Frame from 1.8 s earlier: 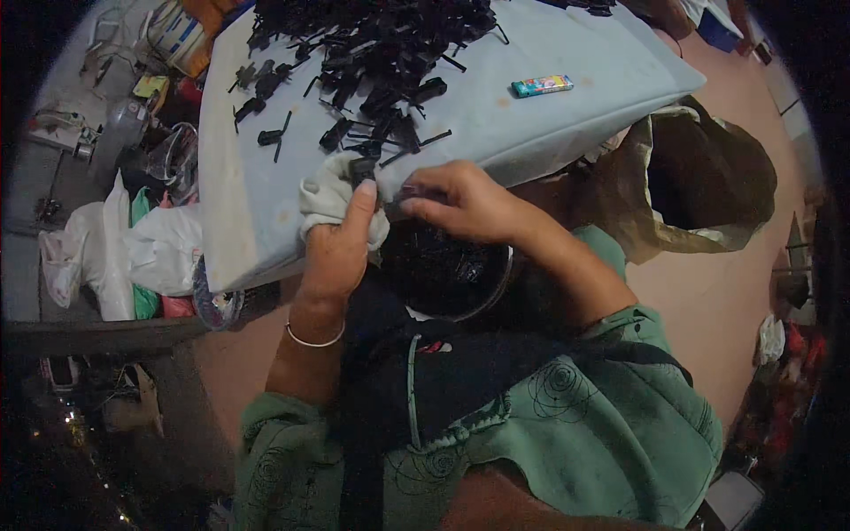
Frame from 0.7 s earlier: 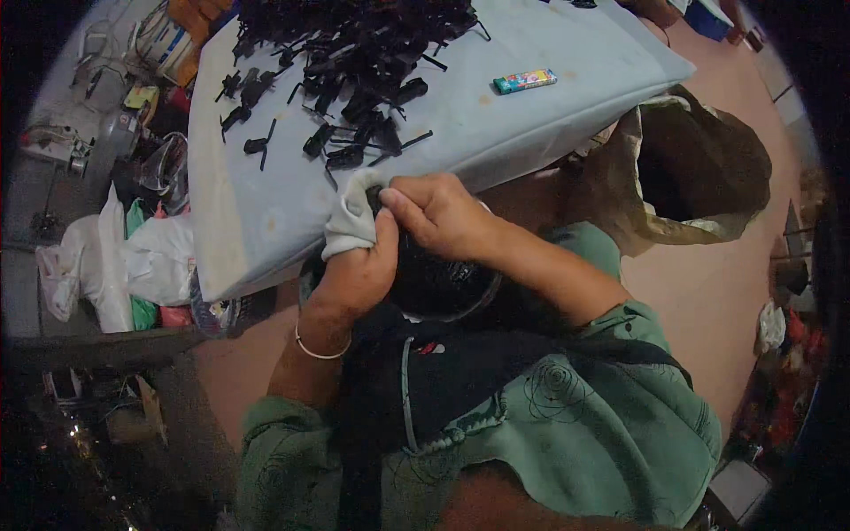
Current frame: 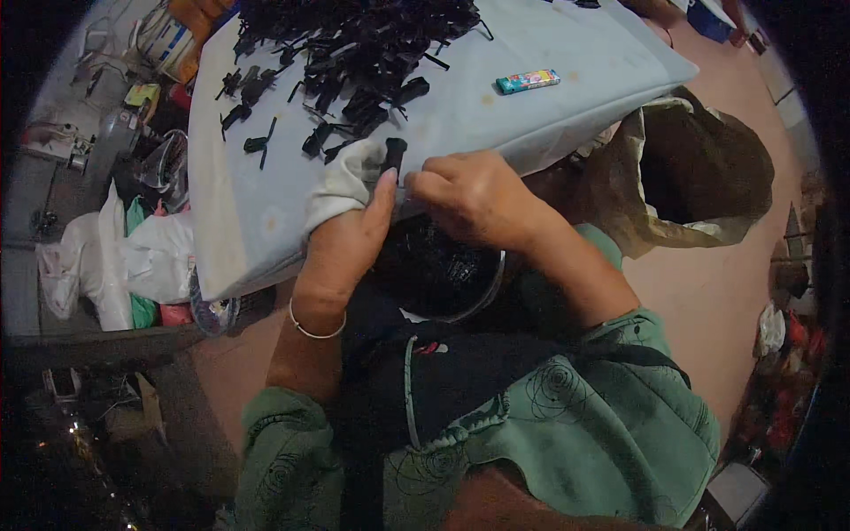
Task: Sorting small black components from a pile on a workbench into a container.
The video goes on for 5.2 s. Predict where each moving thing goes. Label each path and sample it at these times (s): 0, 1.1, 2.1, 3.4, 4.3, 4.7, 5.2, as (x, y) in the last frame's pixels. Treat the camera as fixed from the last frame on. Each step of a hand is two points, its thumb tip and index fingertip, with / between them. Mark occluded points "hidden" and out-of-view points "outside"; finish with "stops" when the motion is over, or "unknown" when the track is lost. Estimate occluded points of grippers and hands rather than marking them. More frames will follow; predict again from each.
white cloth: (345, 183) (348, 210) (344, 201) (332, 181) (336, 202) (311, 190) (316, 186)
black plastic component: (393, 155) (389, 182) (371, 190) hidden hidden hidden hidden
black plastic component: hidden hidden hidden (380, 158) (376, 170) (335, 161) (336, 168)
left hand: (387, 172)/(378, 146) (389, 197)/(381, 171) (380, 206)/(388, 179) (372, 174)/(360, 152) (376, 186)/(367, 157) (346, 168)/(339, 150) (340, 181)/(341, 155)
right hand: (436, 196)/(424, 187) (389, 189)/(401, 200) (396, 193)/(406, 194) (401, 204)/(396, 191) (380, 172)/(394, 188) (395, 179)/(399, 168) (396, 196)/(392, 182)

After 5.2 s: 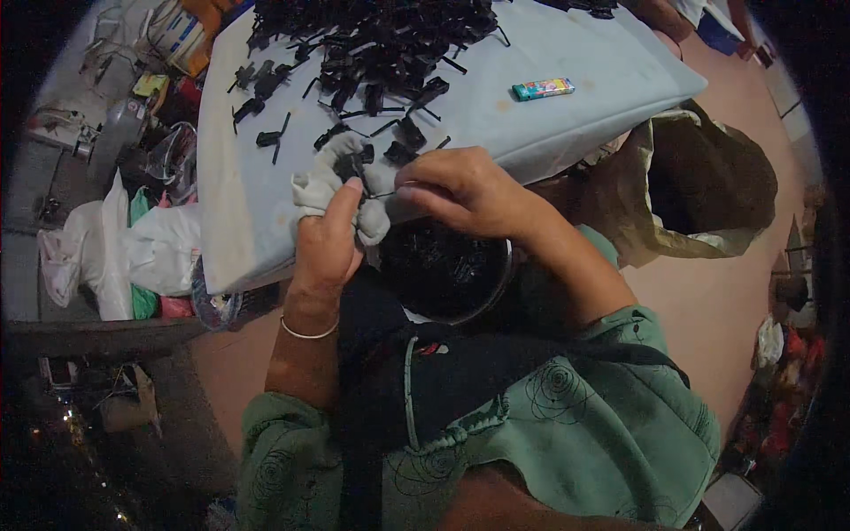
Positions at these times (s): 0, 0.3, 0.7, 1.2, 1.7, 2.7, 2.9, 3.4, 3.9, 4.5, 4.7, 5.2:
white cloth: (328, 183) (348, 194) (353, 197) (360, 216) (343, 218) (351, 190) (361, 195) (370, 191) (350, 202) (361, 219) stops
black plastic component: (349, 166) (379, 179) (385, 185) (386, 201) hidden hidden hidden hidden hidden hidden hidden hidden
black plastic component: (398, 154) (398, 154) (398, 154) (398, 154) (397, 157) (403, 180) (414, 187) (429, 178) (396, 176) (400, 185) stops
left hand: (353, 179)/(354, 153) (378, 198)/(385, 168) (387, 195)/(394, 166) (394, 213)/(393, 182) (394, 211)/(388, 186) (400, 187)/(388, 167) (410, 195)/(404, 176) (408, 192)/(407, 164) (400, 191)/(393, 166) (398, 203)/(397, 175) (395, 205)/(391, 178) (391, 207)/(388, 173)
right hand: (409, 197)/(405, 182) (423, 195)/(421, 183) (409, 198)/(419, 195) (396, 206)/(413, 215) (455, 158)/(452, 149) (421, 227)/(409, 211) (418, 239)/(405, 223) (409, 226)/(411, 210) (416, 177)/(429, 187) (404, 185)/(413, 204) (396, 190)/(408, 211) (394, 193)/(397, 215)

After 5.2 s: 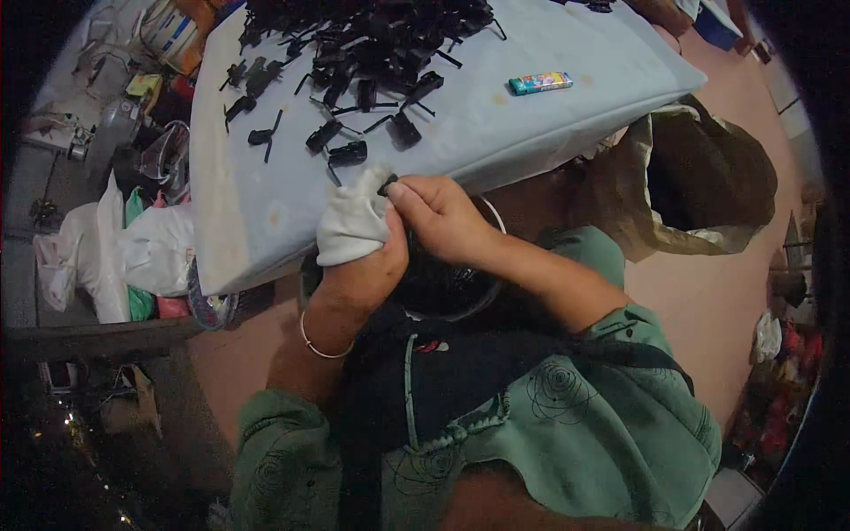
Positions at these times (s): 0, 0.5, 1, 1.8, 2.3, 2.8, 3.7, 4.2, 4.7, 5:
white cloth: (352, 219) (347, 220) (316, 187) (354, 207) (323, 205) (352, 181) (351, 209) (327, 195) (351, 198) (350, 195)
black plastic component: (389, 185) (383, 189) (340, 167) (381, 188) hidden hidden hidden hidden hidden hidden
black plastic component: (404, 129) (404, 129) (404, 129) (404, 129) (407, 126) (423, 162) (391, 174) (354, 166) (382, 185) (382, 183)
left hand: (386, 203)/(382, 169) (383, 201)/(378, 174) (353, 182)/(342, 154) (388, 202)/(386, 167) (365, 193)/(367, 167) (404, 193)/(408, 171) (392, 191)/(383, 161) (367, 181)/(355, 158) (392, 201)/(395, 166) (393, 196)/(394, 170)
right hand: (389, 190)/(392, 211) (388, 189)/(388, 216) (408, 201)/(415, 193) (389, 195)/(406, 212) (417, 141)/(434, 126) (419, 187)/(422, 171) (394, 179)/(400, 196) (408, 197)/(407, 184) (403, 188)/(410, 185) (405, 185)/(419, 193)

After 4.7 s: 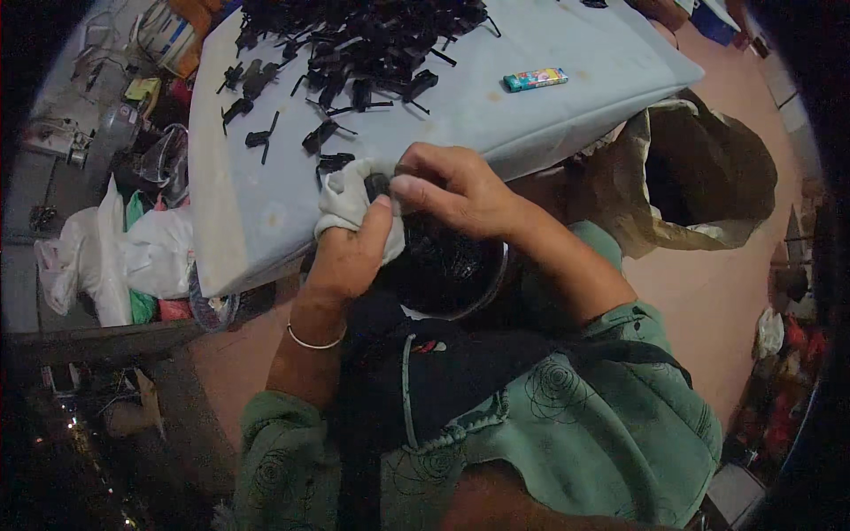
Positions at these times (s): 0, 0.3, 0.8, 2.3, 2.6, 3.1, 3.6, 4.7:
white cloth: (347, 199) (346, 196) (341, 205) (352, 173) (359, 181) (342, 191) (349, 205) (321, 218)
black plastic component: (421, 84) (421, 84) (421, 84) (417, 163) (411, 165) (384, 169) (389, 177) (342, 205)
left hand: (388, 201)/(390, 167) (389, 197)/(389, 171) (374, 200)/(375, 171) (403, 176)/(401, 156) (416, 196)/(418, 173) (388, 182)/(380, 161) (393, 193)/(384, 165) (351, 211)/(356, 188)
right hand: (398, 189)/(406, 186) (400, 185)/(415, 193) (379, 192)/(390, 210) (415, 181)/(411, 166) (409, 184)/(410, 164) (410, 173)/(420, 188) (393, 178)/(396, 200) (358, 204)/(377, 211)

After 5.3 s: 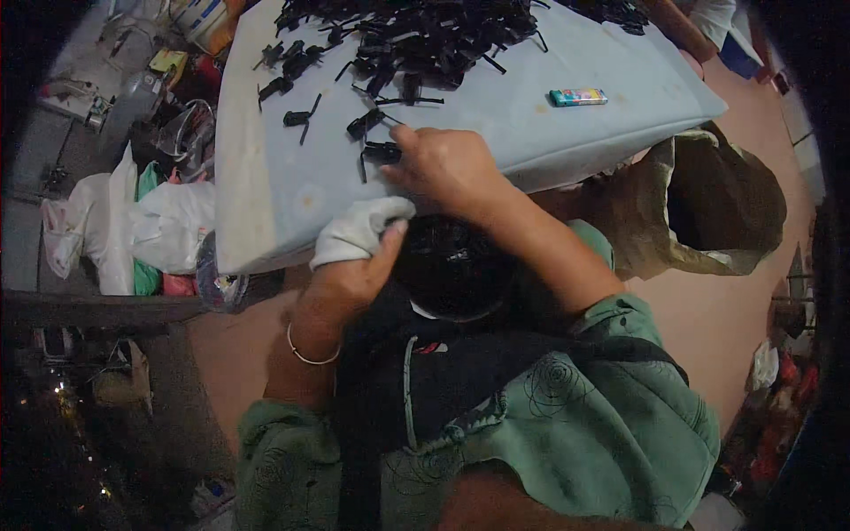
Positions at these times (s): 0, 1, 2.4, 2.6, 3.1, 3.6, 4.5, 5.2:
white cloth: (356, 231) (353, 199) (358, 194) (369, 196) (363, 201) (361, 232) (360, 222) (360, 193)
black plastic component: (382, 153) (397, 176) (389, 178) (403, 184) (393, 185) hidden hidden hidden
black plastic component: (365, 123) (365, 123) (365, 123) (365, 123) (365, 123) (365, 123) (420, 182) (403, 168)
left hand: (397, 230)/(402, 206) (405, 196)/(400, 168) (393, 193)/(393, 165) (406, 197)/(412, 167) (394, 200)/(394, 170) (393, 225)/(391, 197) (416, 245)/(421, 215) (408, 185)/(408, 166)
right hand: (395, 167)/(411, 147) (412, 179)/(428, 188) (419, 203)/(423, 202) (413, 195)/(424, 205) (400, 191)/(405, 210) (398, 149)/(418, 152) (418, 194)/(417, 208) (413, 163)/(427, 173)

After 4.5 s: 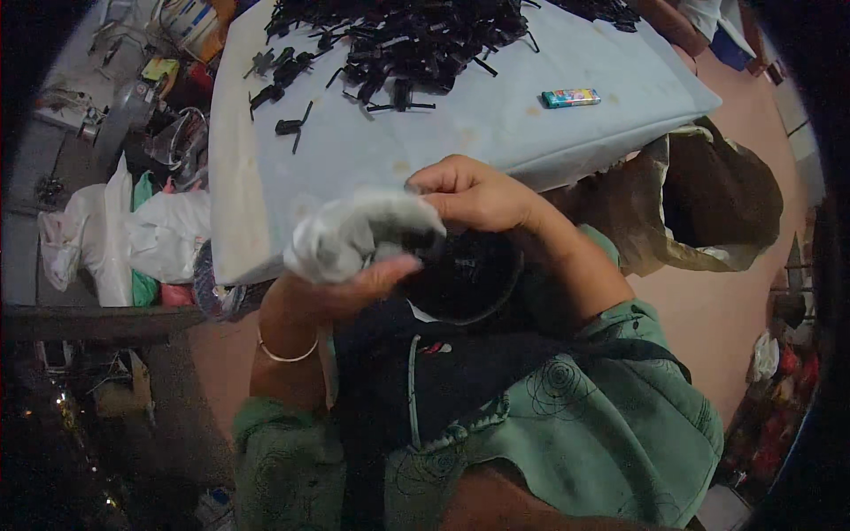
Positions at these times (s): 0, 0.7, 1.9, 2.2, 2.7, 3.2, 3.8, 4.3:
white cloth: (353, 234) (353, 202) (357, 194) (361, 201) (352, 210) (351, 178) (362, 204) (329, 185)
black plastic component: (413, 190) (396, 175) (389, 180) (388, 183) hidden hidden hidden hidden
black plastic component: (401, 93) (401, 93) (401, 93) (401, 93) (403, 96) (405, 157) (401, 174) (356, 161)
left hand: (411, 255)/(415, 224) (401, 193)/(401, 173) (395, 198)/(402, 169) (392, 193)/(392, 165) (405, 207)/(401, 178) (397, 174)/(390, 156) (400, 190)/(397, 163) (368, 174)/(362, 157)
right hand: (412, 202)/(410, 216) (405, 170)/(419, 180) (407, 189)/(418, 192) (399, 186)/(415, 197) (429, 116)/(442, 110) (415, 181)/(420, 175) (401, 174)/(404, 190) (413, 198)/(416, 191)

